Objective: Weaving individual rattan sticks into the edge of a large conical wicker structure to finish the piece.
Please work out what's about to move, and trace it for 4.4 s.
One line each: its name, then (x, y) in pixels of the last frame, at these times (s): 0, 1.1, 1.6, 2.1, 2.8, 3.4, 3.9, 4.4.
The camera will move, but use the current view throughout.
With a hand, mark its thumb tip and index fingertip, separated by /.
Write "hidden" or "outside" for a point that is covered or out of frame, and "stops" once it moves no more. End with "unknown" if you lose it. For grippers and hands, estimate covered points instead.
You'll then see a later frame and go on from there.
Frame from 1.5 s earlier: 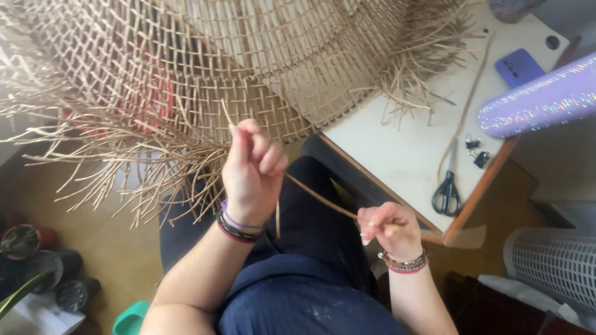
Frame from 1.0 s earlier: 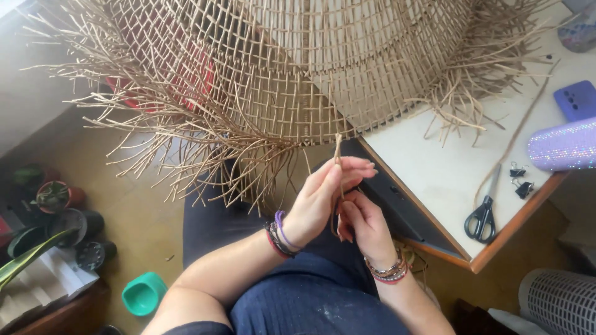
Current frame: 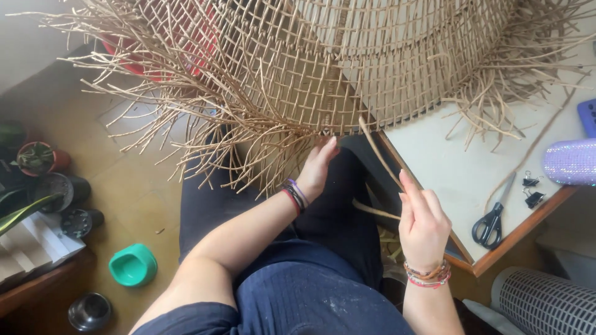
thin rattan stick: (399, 182) (379, 175) (376, 167) (368, 169) (368, 167) (352, 160) (354, 150) (340, 143)
right hand: (406, 196)/(402, 178) (378, 178)/(377, 169) (374, 169)/(372, 162) (366, 170)/(364, 165) (369, 167)/(369, 165) (353, 156)/(351, 153) (351, 146)/(351, 140) (336, 141)/(337, 137)

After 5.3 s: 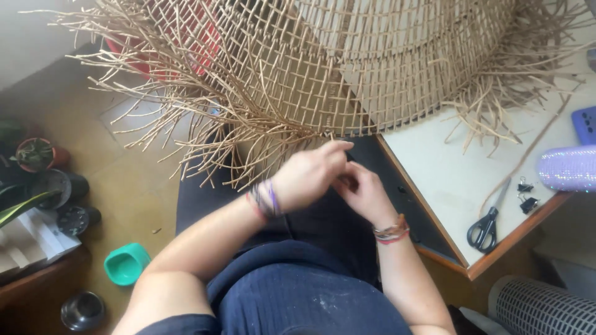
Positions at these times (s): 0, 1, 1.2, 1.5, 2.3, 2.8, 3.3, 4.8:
thin rattan stick: (339, 167) (333, 142) (331, 144) (346, 157) (327, 164) (324, 170) (320, 172) (316, 173)
left hand: (339, 167)/(338, 171) (315, 76)/(313, 109) (319, 72)/(314, 104) (354, 154)/(344, 172) (350, 204)/(330, 203) (274, 168)/(307, 177) (320, 140)/(329, 140) (284, 204)/(327, 188)
right hand: (334, 185)/(337, 176) (335, 151)/(332, 155) (327, 149)/(328, 162) (325, 166)/(324, 183) (318, 133)/(315, 145) (334, 154)/(323, 148) (331, 152)/(318, 148) (354, 155)/(346, 139)

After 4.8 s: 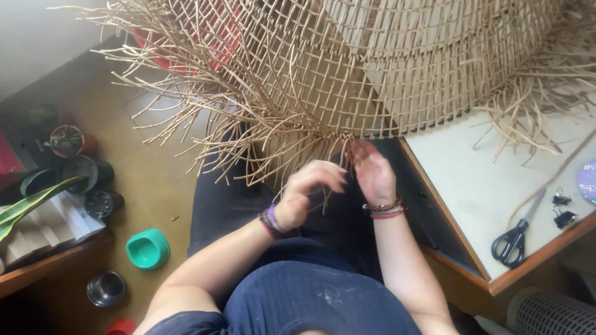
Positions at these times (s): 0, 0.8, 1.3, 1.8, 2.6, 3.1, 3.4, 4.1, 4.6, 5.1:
large conical wicker structure: (354, 56) (343, 57) (340, 52) (347, 54) (348, 53) (336, 41) (333, 39) (323, 18) outside outside
left hand: (296, 207)/(342, 191) (315, 200)/(308, 160) (328, 140)/(330, 145) (323, 142)/(324, 154) (295, 164)/(308, 150) (286, 143)/(301, 142) (285, 142)/(300, 139) (207, 124)/(204, 102) (217, 116)/(224, 93) (191, 81)/(201, 66)
right hand: (372, 155)/(364, 139) (335, 140)/(337, 126) (321, 154)/(320, 152) (330, 156)/(329, 155) (336, 130)/(318, 126) (297, 152)/(295, 138) (306, 149)/(292, 141) (254, 151)/(244, 126) (394, 118)/(380, 124) (376, 120)/(369, 126)

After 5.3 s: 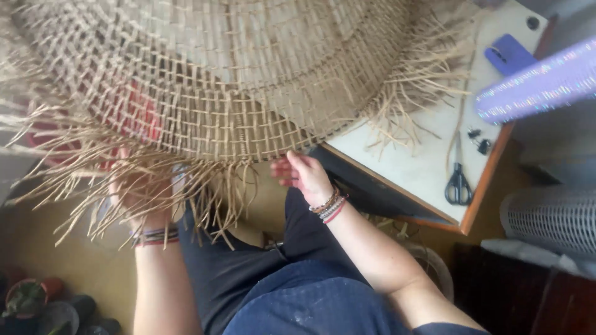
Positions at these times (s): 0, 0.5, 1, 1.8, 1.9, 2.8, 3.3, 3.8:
large conical wicker structure: (210, 65) (254, 94) stops
thin rattan stick: (464, 98) (464, 98) (470, 114) (391, 313) (371, 310) (311, 270) (300, 238) (340, 205)
left hand: (127, 204)/(123, 189) (247, 239)/(254, 243) (370, 262)/(366, 277) (339, 236)/(367, 238) (285, 240)/(305, 246) (301, 270)/(319, 269) (276, 236)/(292, 242) (275, 191)/(261, 172)
right hand: (288, 154)/(284, 163) (455, 164)/(465, 162) (445, 168)/(454, 160) outside outside (317, 271)/(313, 275) (313, 253)/(308, 267) (342, 217)/(332, 209)

